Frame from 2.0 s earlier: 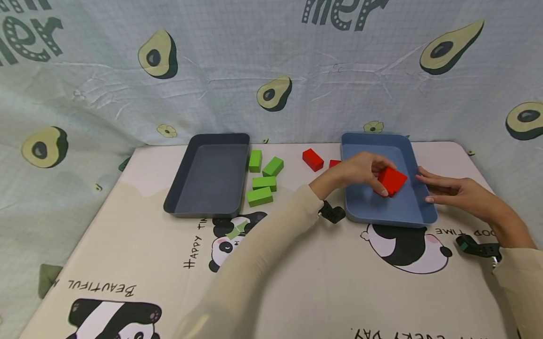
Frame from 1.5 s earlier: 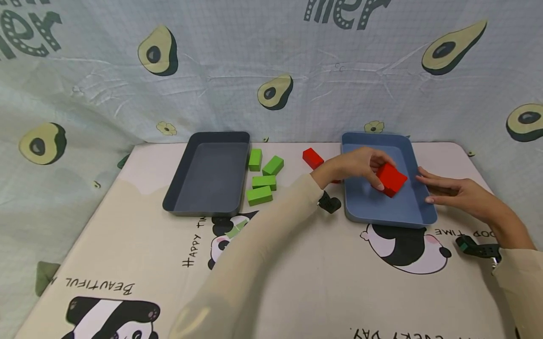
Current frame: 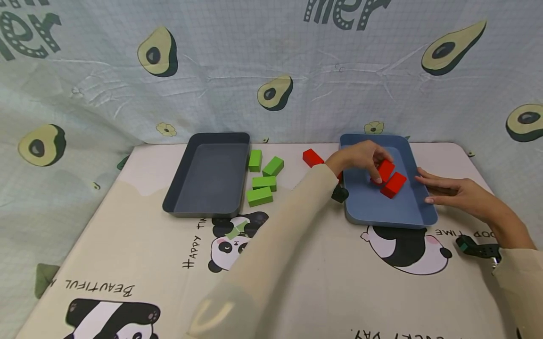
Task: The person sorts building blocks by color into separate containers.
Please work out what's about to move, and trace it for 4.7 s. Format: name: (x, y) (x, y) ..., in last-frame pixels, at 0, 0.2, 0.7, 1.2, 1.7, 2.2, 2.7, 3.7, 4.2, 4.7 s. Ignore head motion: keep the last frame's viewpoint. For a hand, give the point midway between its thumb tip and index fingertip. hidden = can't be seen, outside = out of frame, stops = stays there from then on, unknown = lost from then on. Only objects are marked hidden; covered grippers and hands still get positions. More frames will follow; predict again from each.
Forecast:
red rectangular block: (340, 176) (340, 176) (340, 176) (340, 176) (340, 176) (340, 176) (342, 169) (344, 164) (349, 161) (350, 160)
left hand: (384, 173) (384, 173) (385, 173) (372, 161) (336, 162) (333, 170) (333, 172) (337, 165) (344, 162) (346, 162)

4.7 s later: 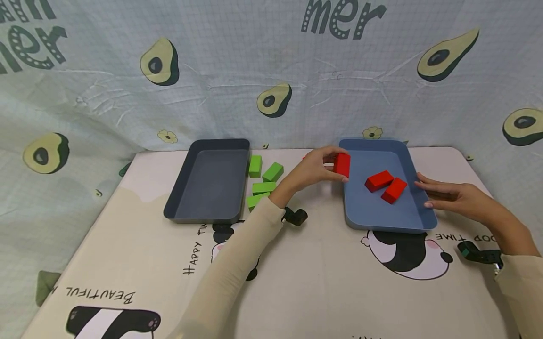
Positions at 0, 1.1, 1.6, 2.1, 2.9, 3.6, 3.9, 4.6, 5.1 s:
red rectangular block: (342, 166) (348, 170) (356, 175) (363, 178) (372, 182) (379, 185) (382, 186) (386, 187) (391, 187)
left hand: (345, 167) (351, 172) (358, 177) (365, 180) (375, 184) (381, 188) (383, 188) (386, 190) (391, 191)

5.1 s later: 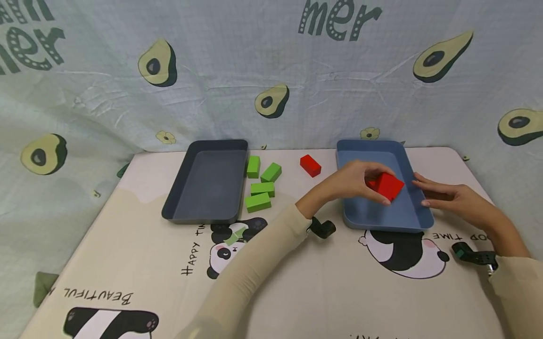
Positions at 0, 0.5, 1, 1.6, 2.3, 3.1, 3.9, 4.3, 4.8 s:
red rectangular block: (388, 186) (390, 187) (392, 188) (393, 189) (397, 196) (401, 208) (394, 204) (390, 206) (390, 206)

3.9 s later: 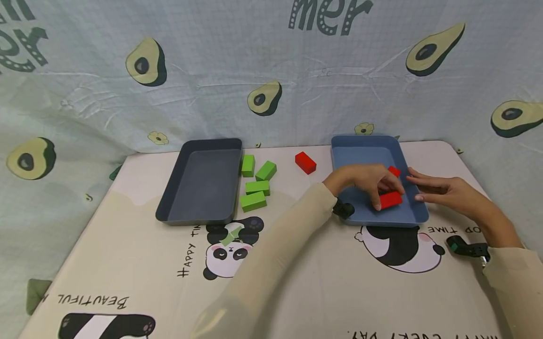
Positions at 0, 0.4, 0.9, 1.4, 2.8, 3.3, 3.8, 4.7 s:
left hand: (389, 202) (382, 185) (312, 147) (299, 153) (304, 161) (304, 157) (310, 157) (316, 161)

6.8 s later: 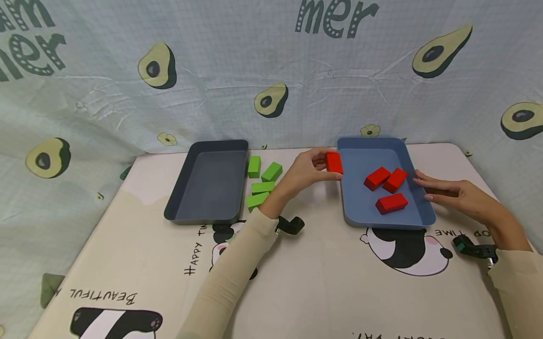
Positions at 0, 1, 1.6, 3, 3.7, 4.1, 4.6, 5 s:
red rectangular block: (334, 164) (345, 174) (350, 177) (364, 183) (365, 189) (368, 187) stops
left hand: (335, 164) (346, 175) (351, 178) (366, 184) (367, 191) (370, 189) (373, 189) (374, 191)

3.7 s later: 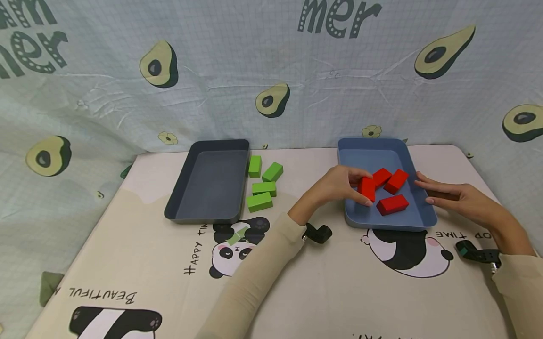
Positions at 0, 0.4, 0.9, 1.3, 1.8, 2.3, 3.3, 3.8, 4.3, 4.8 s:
red rectangular block: (367, 189) (370, 188) (373, 188) (373, 190) (374, 193) (378, 194) (383, 195) (382, 193) (378, 192) (375, 193)
left hand: (368, 191) (371, 189) (375, 190) (375, 192) (374, 195) (379, 198) (381, 198) (380, 195) (375, 193) (371, 194)

